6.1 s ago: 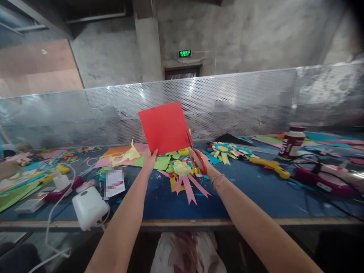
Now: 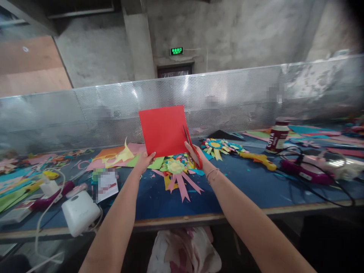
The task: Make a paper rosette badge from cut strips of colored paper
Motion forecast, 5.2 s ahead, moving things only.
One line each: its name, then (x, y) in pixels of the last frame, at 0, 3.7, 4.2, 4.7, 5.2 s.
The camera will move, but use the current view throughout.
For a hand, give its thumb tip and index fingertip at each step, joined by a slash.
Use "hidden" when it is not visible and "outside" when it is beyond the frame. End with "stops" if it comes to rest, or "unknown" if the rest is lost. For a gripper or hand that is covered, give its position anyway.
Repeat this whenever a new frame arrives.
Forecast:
red paper sheet: (164, 131) hidden (169, 138) (171, 130) (140, 123)
red-handled scissors: (192, 149) hidden (200, 145) (195, 150) (190, 157)

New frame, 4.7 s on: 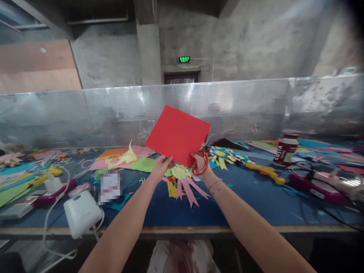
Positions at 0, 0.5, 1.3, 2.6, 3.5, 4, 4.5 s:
red paper sheet: (178, 136) (147, 126) (164, 126) (167, 128) (168, 130) (170, 126) (156, 125)
red-handled scissors: (201, 158) (195, 164) (190, 170) (190, 170) (189, 168) stops
left hand: (174, 157)/(172, 158) (149, 148)/(150, 151) (158, 148)/(158, 153) (162, 152)/(160, 152) (162, 153)/(159, 150) (161, 152)/(159, 151) (153, 149)/(150, 150)
right hand: (191, 153)/(191, 152) (184, 162)/(189, 159) (178, 170)/(181, 169) (179, 170)/(184, 172) (178, 171)/(184, 171) (179, 171)/(186, 172) (182, 168)/(187, 171)

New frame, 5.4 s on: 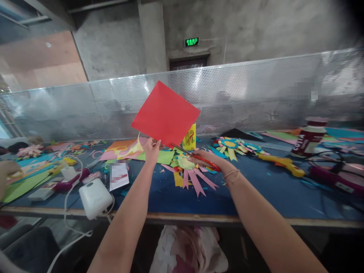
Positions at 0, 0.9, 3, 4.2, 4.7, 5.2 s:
red paper sheet: (166, 115) (179, 115) (162, 115) (165, 121) (171, 112) (188, 111)
left hand: (162, 140)/(158, 140) (170, 142)/(168, 142) (158, 140)/(155, 141) (166, 140)/(164, 136) (164, 138)/(162, 134) (170, 141)/(167, 136)
right hand: (187, 161)/(193, 162) (183, 158)/(190, 161) (187, 160)/(188, 145) (188, 158)/(185, 152) (187, 160)/(185, 152) (181, 159)/(182, 147)

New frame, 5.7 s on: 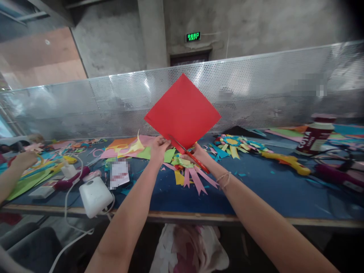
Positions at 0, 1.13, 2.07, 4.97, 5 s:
red paper sheet: (183, 113) (171, 123) (168, 134) (170, 137) (170, 137)
left hand: (172, 140)/(168, 137) (170, 138)/(169, 141) (173, 141)/(172, 143) (177, 145)/(177, 148) (177, 145)/(177, 148)
right hand: (179, 157)/(185, 148) (182, 155)/(189, 153) (182, 155)/(191, 154) (185, 154)/(189, 156) (185, 154)/(189, 156)

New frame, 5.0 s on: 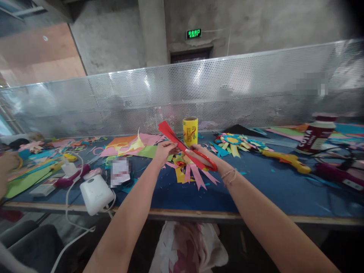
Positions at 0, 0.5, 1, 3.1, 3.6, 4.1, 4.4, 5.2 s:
red paper sheet: (171, 135) (171, 134) (174, 131) (167, 147) stops
red-handled scissors: (197, 154) (197, 153) hidden hidden (209, 145) (192, 151) (197, 148) (194, 153)
red paper strip: hidden hidden (182, 147) (157, 151) (159, 150) (172, 148) (174, 150) (176, 135)
left hand: (178, 144)/(178, 146) (178, 143)/(178, 145) (183, 146)/(181, 149) (160, 140)/(158, 143) (163, 138)/(162, 141) (165, 136)/(171, 139) (172, 140)/(172, 144) (169, 139)/(167, 139)

